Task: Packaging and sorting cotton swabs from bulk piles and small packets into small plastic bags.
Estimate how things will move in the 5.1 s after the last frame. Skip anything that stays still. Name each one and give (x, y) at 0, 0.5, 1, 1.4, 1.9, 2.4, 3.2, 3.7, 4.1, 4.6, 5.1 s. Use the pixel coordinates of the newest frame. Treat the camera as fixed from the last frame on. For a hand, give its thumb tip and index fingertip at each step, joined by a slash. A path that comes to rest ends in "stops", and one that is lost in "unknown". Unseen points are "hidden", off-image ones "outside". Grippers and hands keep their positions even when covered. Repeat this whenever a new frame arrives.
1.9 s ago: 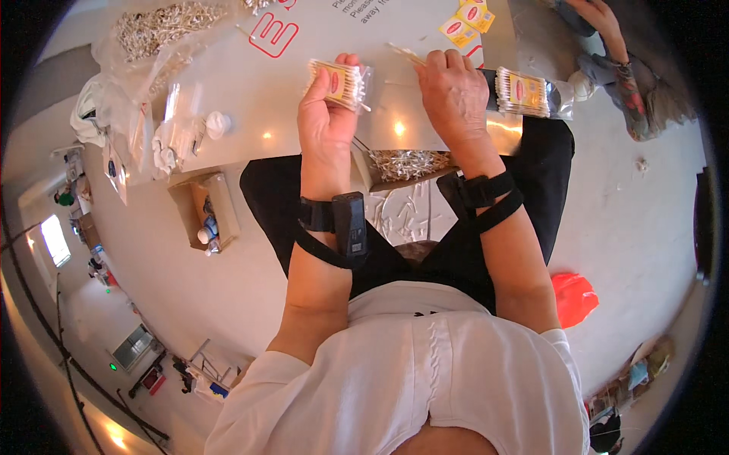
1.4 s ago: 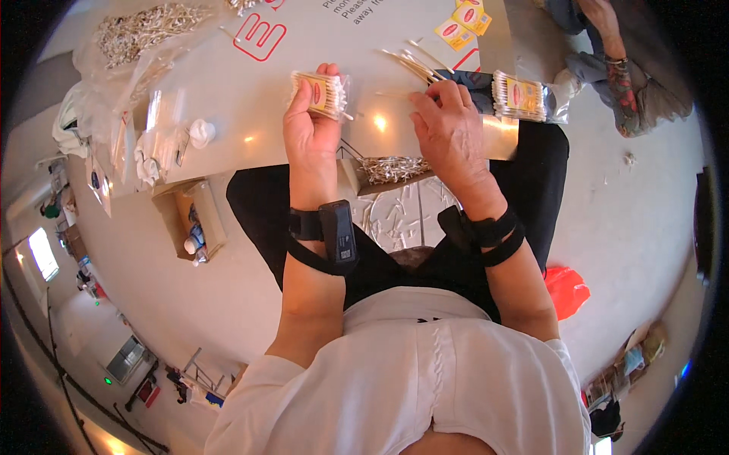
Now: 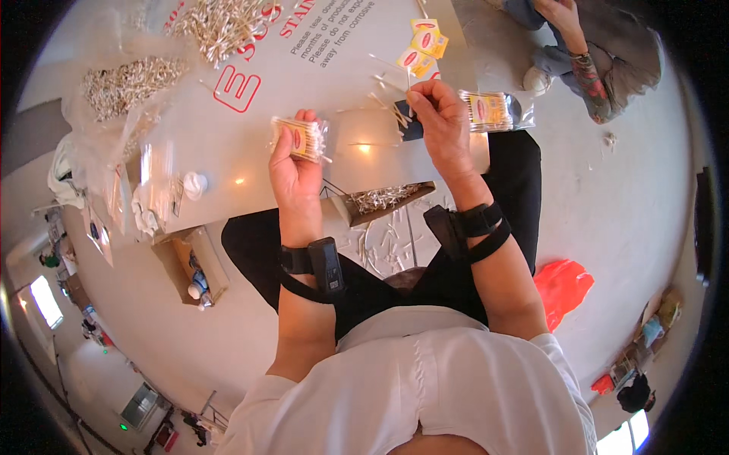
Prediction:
clear bag of cotton swabs with yellow label: (300, 138) (295, 139) (295, 139) (295, 142) (298, 140) (305, 134) (306, 137) (341, 140) (339, 153) stops
wooden cotton swab: (408, 78) (471, 45) (498, 45) (487, 52) (497, 50) (488, 64) hidden hidden hidden hidden hidden
left hand: (281, 127)/(289, 115) (278, 126)/(287, 116) (275, 129)/(285, 117) (277, 131)/(285, 119) (280, 131)/(287, 118) (286, 126)/(292, 114) (285, 125)/(296, 114) (317, 123)/(335, 110) (305, 150)/(310, 140) (339, 151)/(327, 137) (331, 149)/(327, 144)
right hand: (411, 94)/(412, 99) (467, 52)/(465, 46) (494, 51)/(491, 44) (488, 55)/(485, 49) (494, 52)/(494, 48) (480, 82)/(478, 82) (389, 189)/(393, 185) (366, 141)/(368, 150) (356, 144)/(366, 156) (348, 148)/(358, 158) (345, 153)/(356, 157)

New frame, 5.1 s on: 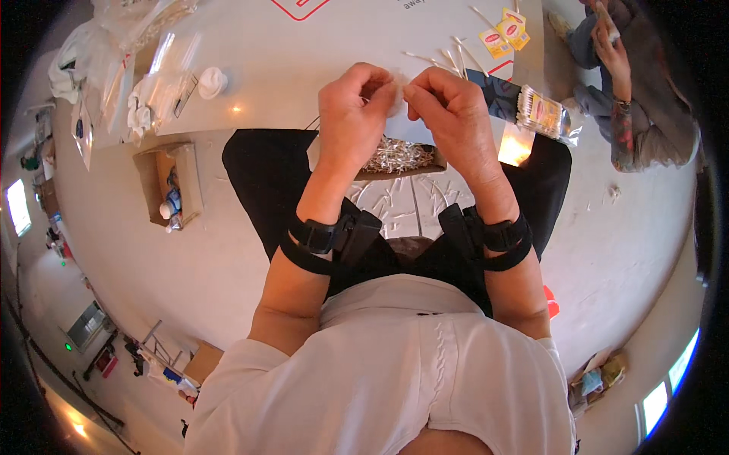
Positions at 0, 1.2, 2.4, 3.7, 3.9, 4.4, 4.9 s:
clear bag of cotton swabs with yellow label: (396, 94) (451, 120) (461, 124) stops
wooden cotton swab: (425, 59) (425, 59) (442, 38) (400, 101) (411, 114) (421, 117) (433, 113)
left hand: (390, 86)/(387, 80) (422, 115)/(412, 120) (444, 37)/(445, 31) (386, 106)/(382, 109) (393, 127)/(390, 128) (408, 118)/(404, 121) (418, 111)/(418, 106)
right hand: (410, 94)/(417, 102) (455, 143)/(471, 105) (469, 149)/(479, 111) stops

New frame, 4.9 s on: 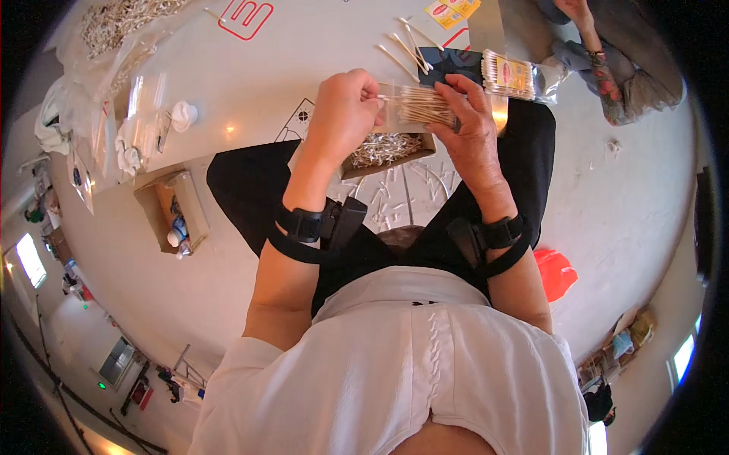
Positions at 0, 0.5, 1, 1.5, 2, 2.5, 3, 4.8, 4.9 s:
wooden cotton swab: (387, 83) (382, 90) (377, 96) (385, 94) (394, 91) hidden hidden hidden hidden
small bunch of cotton swabs: (403, 58) (403, 58) (403, 58) (403, 58) (403, 58) (402, 57) (393, 59) (384, 117) (388, 119)
left hand: (380, 101)/(380, 96) (364, 84)/(361, 77) (345, 101)/(348, 95) (358, 90)/(367, 83) (375, 87)/(375, 83) (378, 52)/(386, 34) (371, 58)/(367, 52) (356, 113)/(360, 124) (370, 115)/(371, 126)
right hand: (438, 128)/(441, 88) (437, 128)/(440, 88) (438, 128)/(441, 88) (437, 128)/(441, 88) (437, 128)/(441, 89) (436, 129)/(441, 90) (436, 128)/(440, 90) (432, 114)/(440, 89) (431, 113)/(440, 88)

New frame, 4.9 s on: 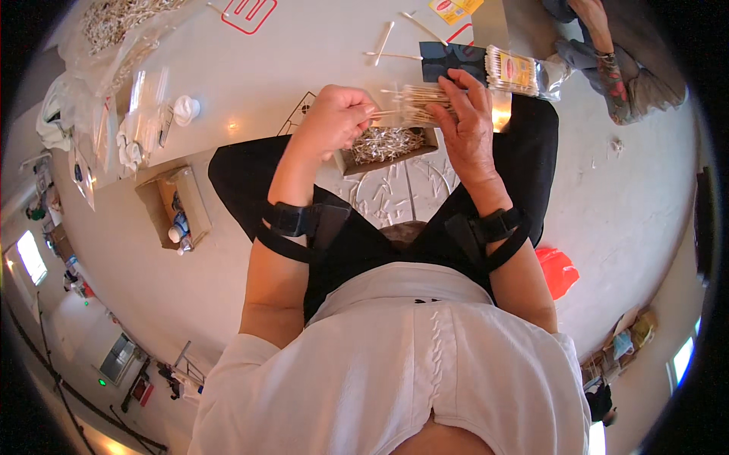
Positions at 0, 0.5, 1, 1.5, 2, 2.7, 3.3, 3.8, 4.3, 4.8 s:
pair of cotton swabs: (384, 48) (384, 48) (384, 44) (369, 70) (374, 106) (381, 103) (398, 94) hidden hidden hidden
wooden cotton swab: (424, 28) (424, 28) (424, 28) (424, 28) (424, 28) (424, 28) (424, 28) (424, 32) (368, 77) (387, 89)
left hand: (373, 109)/(375, 120) (379, 112)/(384, 111) (377, 59)/(367, 48) (354, 84)/(353, 84) (355, 113)/(363, 117) (358, 105)/(367, 107) (378, 93)/(381, 87) (396, 34)/(396, 22) (342, 76)/(340, 73) (355, 84)/(354, 81)
right hand: (435, 108)/(443, 83) (454, 132)/(465, 83) (451, 125)/(461, 88) (449, 122)/(460, 87) (450, 121)/(461, 87) (450, 122)/(449, 89) (451, 109)/(450, 89) (451, 114)/(452, 92) stops

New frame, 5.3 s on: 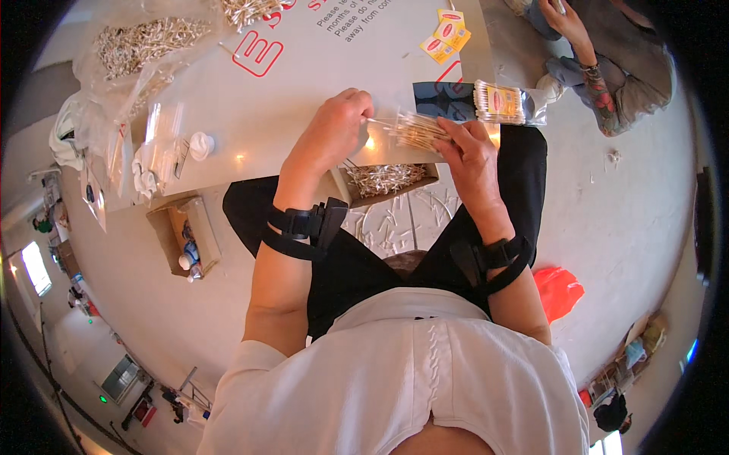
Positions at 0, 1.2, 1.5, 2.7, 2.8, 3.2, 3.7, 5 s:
wooden cotton swab: hidden hidden hidden (353, 110) (360, 110) (379, 112) (387, 114) hidden
left hand: (362, 120)/(362, 115) (374, 82)/(356, 58) (288, 15)/(277, 19) (329, 109)/(328, 106) (338, 112)/(335, 109) (361, 114)/(358, 112) (373, 113)/(371, 110) (416, 145)/(380, 99)
right hand: (442, 144)/(443, 124) (445, 144)/(449, 120) (445, 145)/(450, 120) (441, 137)/(446, 114) (442, 138)/(447, 114) (441, 138)/(446, 115) (440, 139)/(446, 115) (433, 146)/(455, 109)

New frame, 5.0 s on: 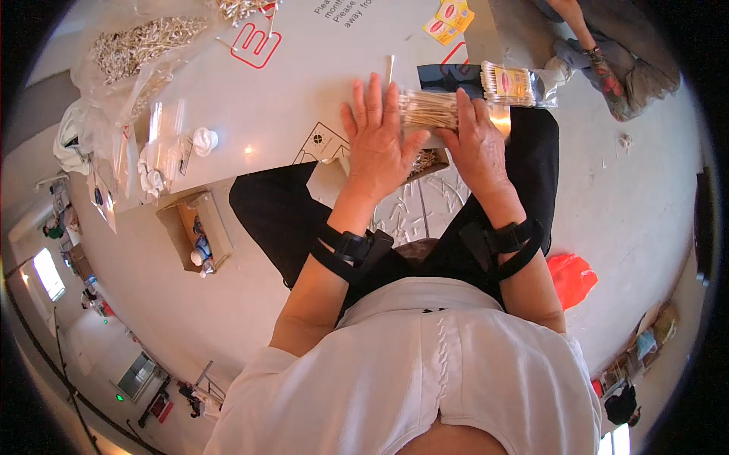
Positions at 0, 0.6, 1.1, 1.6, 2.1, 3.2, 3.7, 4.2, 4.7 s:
clear bag of cotton swabs with yellow label: (431, 110) (426, 107) (417, 95) (407, 103) (402, 96) (406, 97) (410, 98) (416, 102) (419, 109)
left hand: (424, 130)/(384, 84) (432, 131)/(397, 88) (395, 109)/(390, 102) (383, 115)/(390, 107) (391, 89)/(381, 91) (400, 94)/(381, 86) (405, 96)/(389, 86) (407, 103)/(393, 95) (403, 97)/(402, 91)
right hand: (442, 130)/(462, 92) (437, 124)/(458, 91) (428, 126)/(445, 90) (438, 110)/(430, 91) (422, 98)/(423, 90) (422, 98)/(432, 94) (426, 98)/(436, 94) (438, 102)/(448, 98) (441, 101)/(442, 92)

